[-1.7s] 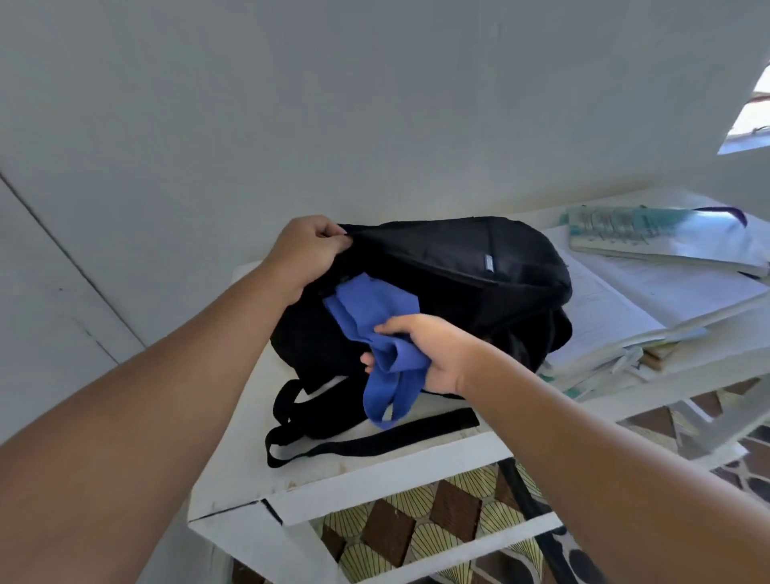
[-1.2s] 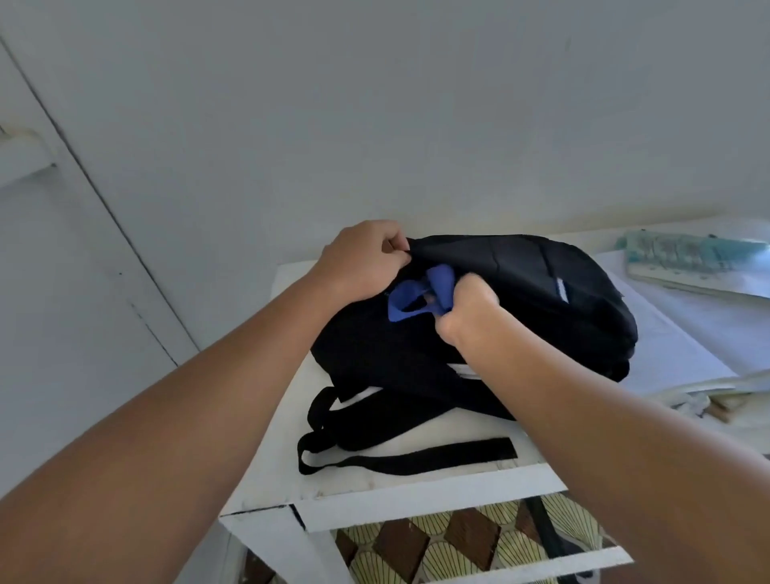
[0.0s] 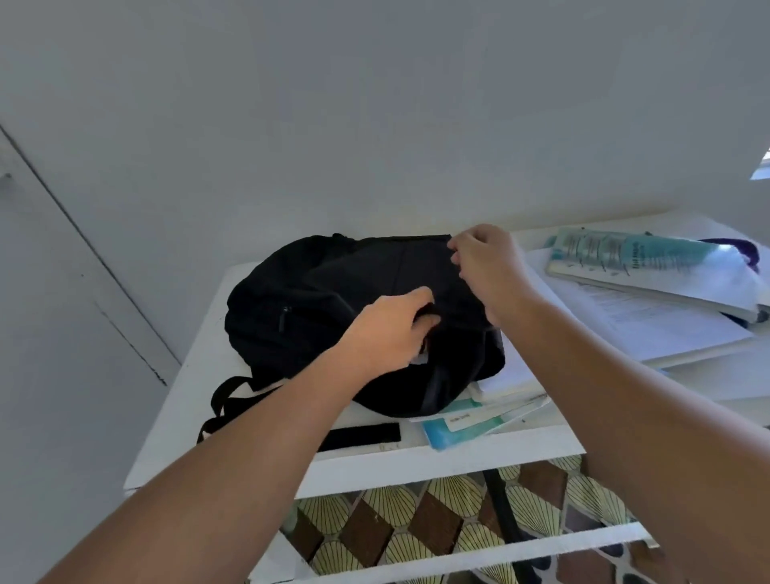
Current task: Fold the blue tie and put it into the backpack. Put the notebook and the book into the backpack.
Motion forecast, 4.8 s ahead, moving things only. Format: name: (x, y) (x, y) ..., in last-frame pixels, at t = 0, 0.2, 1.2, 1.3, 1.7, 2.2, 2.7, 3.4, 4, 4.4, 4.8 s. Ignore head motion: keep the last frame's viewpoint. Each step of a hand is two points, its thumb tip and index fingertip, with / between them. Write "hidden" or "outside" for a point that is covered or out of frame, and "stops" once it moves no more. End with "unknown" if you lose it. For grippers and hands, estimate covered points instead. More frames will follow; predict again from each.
black backpack: (365, 319) (373, 304) (394, 312) stops
teal Buku Nota notebook: (652, 270) (652, 270) (652, 270) (652, 270) (636, 277) (622, 278) (635, 248) (587, 223) (642, 285) (649, 276) (649, 276)
left hand: (435, 313)/(428, 316) (345, 261)/(342, 267) (469, 222)/(468, 227) (524, 221)/(522, 227) (611, 276)/(580, 264) (610, 280)/(573, 269) (632, 210)/(583, 240) (579, 221)/(576, 217) (584, 279)/(563, 271) (508, 284)/(502, 287) (516, 281)/(490, 293)
right hand: (465, 244)/(450, 250) (473, 212)/(466, 211) (513, 214)/(509, 210) (562, 214)/(557, 211) (622, 256)/(617, 247) (678, 251)/(715, 237) (734, 197)/(724, 201) (645, 204)/(628, 223) (641, 250)/(645, 226) (571, 378)/(526, 324) (584, 377)/(528, 318)

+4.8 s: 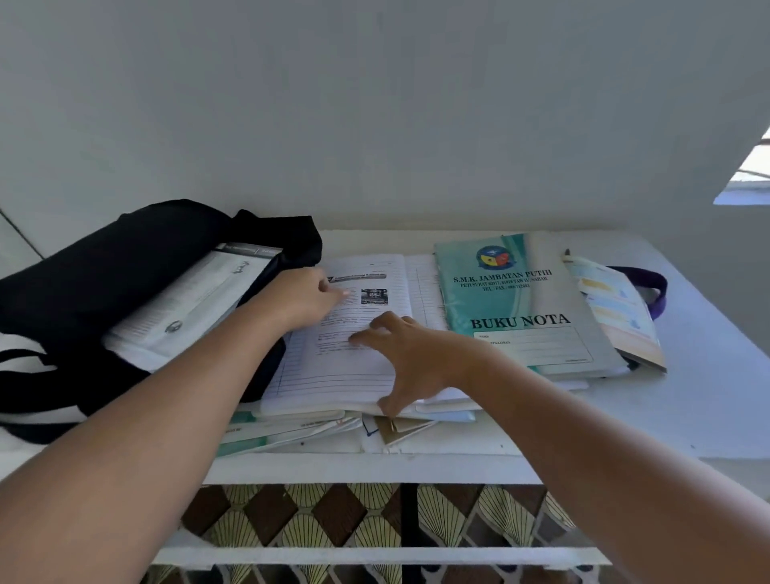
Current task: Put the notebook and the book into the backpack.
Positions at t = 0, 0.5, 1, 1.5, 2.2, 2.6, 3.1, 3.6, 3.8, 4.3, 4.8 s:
teal Buku Nota notebook: (403, 331) (386, 330) (398, 333) (407, 332) (411, 326) (483, 300) (495, 300) (383, 275) (421, 204) (520, 312) (515, 320)
left hand: (349, 289)/(325, 298) (330, 309)/(324, 315) (305, 320)/(304, 336) (350, 293)/(309, 330) (377, 301)/(318, 320) (414, 242)/(417, 282) (453, 317)/(448, 322) (353, 252)/(352, 237) (373, 195)/(373, 178) (485, 309)/(458, 304) (466, 305)/(458, 294)
right hand: (383, 406)/(351, 332) (363, 386)/(353, 332) (404, 356)/(387, 317) (429, 304)/(420, 303) (440, 279)/(440, 308) (466, 282)/(453, 298) (504, 288)/(471, 298) (492, 264)/(460, 310) (518, 233)/(461, 278) (554, 303)/(568, 286) (531, 298)/(562, 286)

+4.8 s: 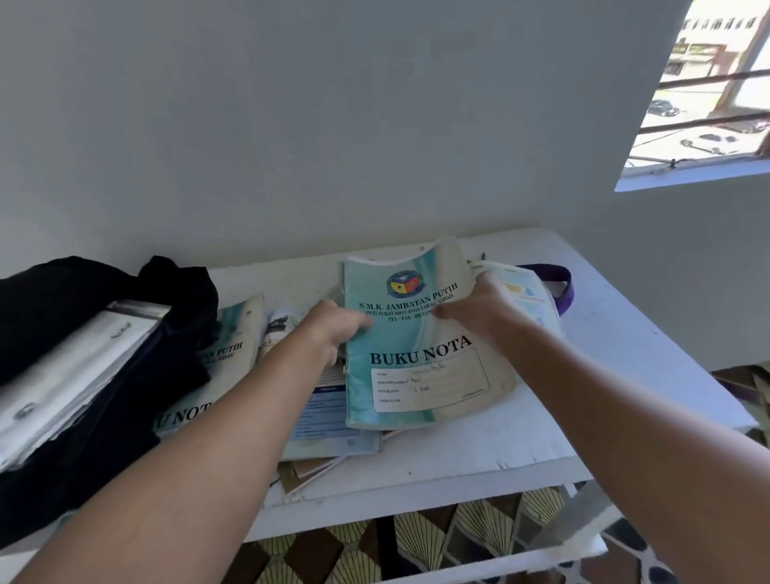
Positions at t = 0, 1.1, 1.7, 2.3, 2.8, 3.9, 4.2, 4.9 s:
teal Buku Nota notebook: (419, 337) (388, 333) (381, 340) stops
teal Buku Nota notebook: (217, 367) (217, 367) (217, 367) (187, 409) (193, 390) (376, 335) (385, 333) (385, 333)
teal Buku Nota notebook: hidden hidden hidden hidden hidden (150, 436) (150, 436) (131, 437)
left hand: (372, 328)/(365, 317) (365, 307)/(342, 318) (194, 353)/(209, 341) (211, 355)/(214, 357) (205, 357)/(205, 366) (319, 344)/(306, 351) (190, 377)/(207, 369) (186, 359)/(184, 339)
right hand: (434, 312)/(465, 295) (406, 309)/(439, 300) (245, 347)/(269, 340) (238, 372)/(253, 355) (260, 353)/(247, 337) (325, 324)/(337, 295) (238, 368)/(253, 362) (239, 343)/(235, 347)

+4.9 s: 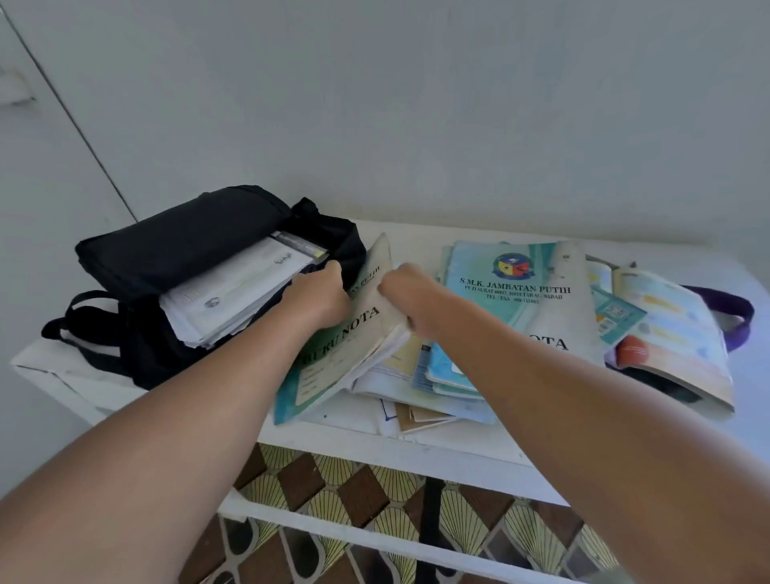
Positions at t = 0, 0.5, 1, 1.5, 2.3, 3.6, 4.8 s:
black backpack: (211, 279) (211, 279) (211, 279) (211, 279) (211, 279) (211, 279) (209, 295)
teal Buku Nota notebook: (343, 335) (535, 308) (555, 319) (533, 222) (508, 187) (421, 230) (283, 274)
left hand: (335, 290)/(333, 273) (462, 304)/(438, 307) (485, 302)/(472, 307) (471, 233)/(447, 216) (447, 239)/(374, 243) (320, 189)/(279, 158) (184, 271)/(188, 232)
right hand: (383, 288)/(379, 291) (572, 281)/(568, 284) (554, 319)/(575, 330) (557, 228)/(566, 245) (526, 211)/(530, 205) (454, 253)/(455, 260) (325, 287)/(332, 296)

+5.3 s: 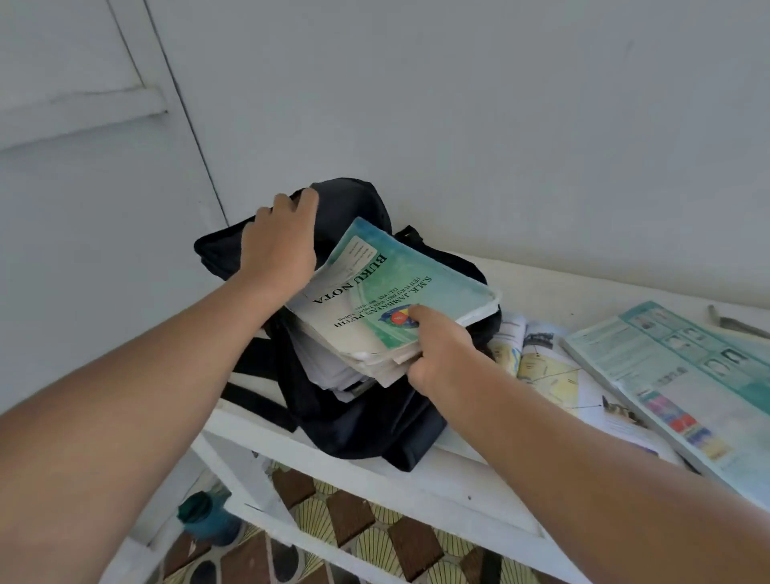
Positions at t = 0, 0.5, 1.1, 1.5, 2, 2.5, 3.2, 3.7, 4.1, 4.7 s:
black backpack: (343, 319) (358, 318) (352, 308) (387, 324) (664, 364) stops
teal Buku Nota notebook: (385, 293) (386, 304) (367, 286) (383, 317) (365, 308) stops
teal OMG Modul workbook: (686, 391) (686, 391) (686, 391) (686, 391) (686, 391) (728, 410) (766, 391) outside outside outside
Bahasa Melayu textbook: (553, 379) (553, 379) (553, 379) (553, 379) (553, 379) (553, 379) (553, 379) (553, 379) (553, 379) (606, 414)
left hand: (292, 240)/(308, 209) (309, 236)/(323, 224) (328, 244)/(348, 236) (384, 271)/(383, 259) (713, 415)/(654, 383) (700, 428)/(646, 391) (711, 326)/(723, 325) (661, 381)/(663, 377) (636, 380)/(611, 361) (464, 360)/(477, 351)
right hand: (398, 312)/(406, 318) (398, 333)/(407, 338) (359, 278)/(378, 312) (426, 279)/(446, 279) (755, 349)/(755, 341) outside outside/(750, 353) outside (759, 384)/outside (471, 473)/(464, 404)

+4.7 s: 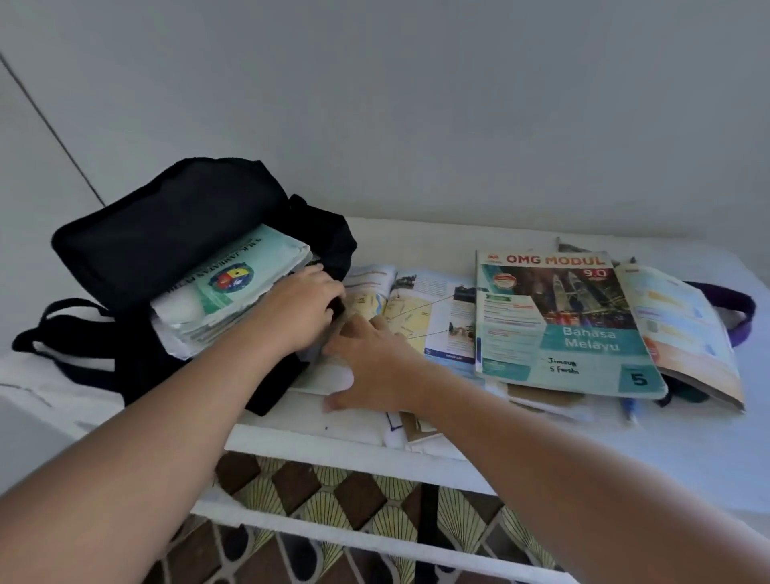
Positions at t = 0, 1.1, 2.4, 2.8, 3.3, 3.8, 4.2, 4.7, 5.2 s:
teal OMG Modul workbook: (559, 323) (559, 323) (559, 323) (616, 364) (516, 370) stops
Bahasa Melayu textbook: (391, 325) (449, 298) (557, 311) (540, 309) (472, 324) (475, 316) stops
small colourful book: (674, 331) (674, 331) (674, 331) (674, 331) (674, 331) (674, 331) (670, 309) (634, 283) (619, 272)
left hand: (327, 310)/(340, 300) (424, 249)/(414, 291) (490, 295)/(472, 278) (494, 276)/(459, 276) (460, 290)/(473, 260) (589, 332)/(550, 304) (589, 332)/(548, 306) (531, 290)/(534, 268) (527, 263)/(509, 229)
right hand: (324, 406)/(323, 349) (464, 265)/(459, 257) (581, 310)/(605, 314) (569, 305)/(604, 299) (534, 288)/(545, 296) (692, 351)/(737, 367) (709, 325)/(714, 368) (630, 298)/(607, 303) (594, 298)/(618, 280)

